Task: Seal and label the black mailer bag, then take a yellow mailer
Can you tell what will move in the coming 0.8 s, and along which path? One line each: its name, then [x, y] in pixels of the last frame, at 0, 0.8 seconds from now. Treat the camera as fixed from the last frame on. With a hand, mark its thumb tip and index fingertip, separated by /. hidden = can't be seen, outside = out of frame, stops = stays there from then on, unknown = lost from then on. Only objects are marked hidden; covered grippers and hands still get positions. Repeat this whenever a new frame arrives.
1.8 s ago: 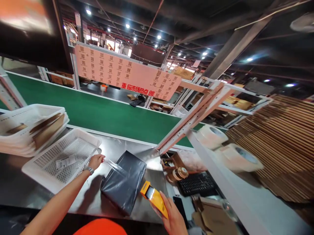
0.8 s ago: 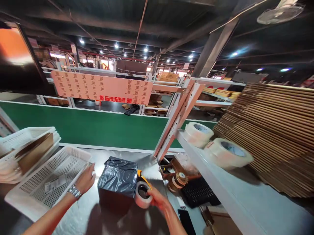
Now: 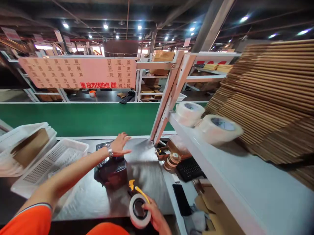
black plastic-wrapped parcel: [110, 166] [112, 159]
yellow tape dispenser with tape roll: [139, 206] [103, 205]
left hand: [127, 151]/[128, 139] [134, 154]/[134, 152]
right hand: [143, 207]/[137, 194] [108, 204]/[102, 191]

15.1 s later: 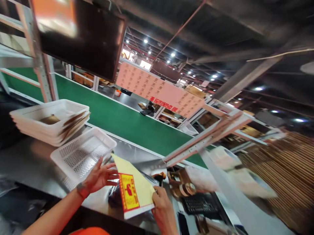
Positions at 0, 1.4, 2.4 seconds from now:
yellow sheet with red fragile sticker: [133, 187] [140, 228] [128, 233]
left hand: [104, 155]/[119, 166] [147, 201]/[139, 204] [141, 207]/[131, 207]
right hand: [157, 199]/[151, 199] [145, 223]/[150, 216] [139, 219]/[137, 222]

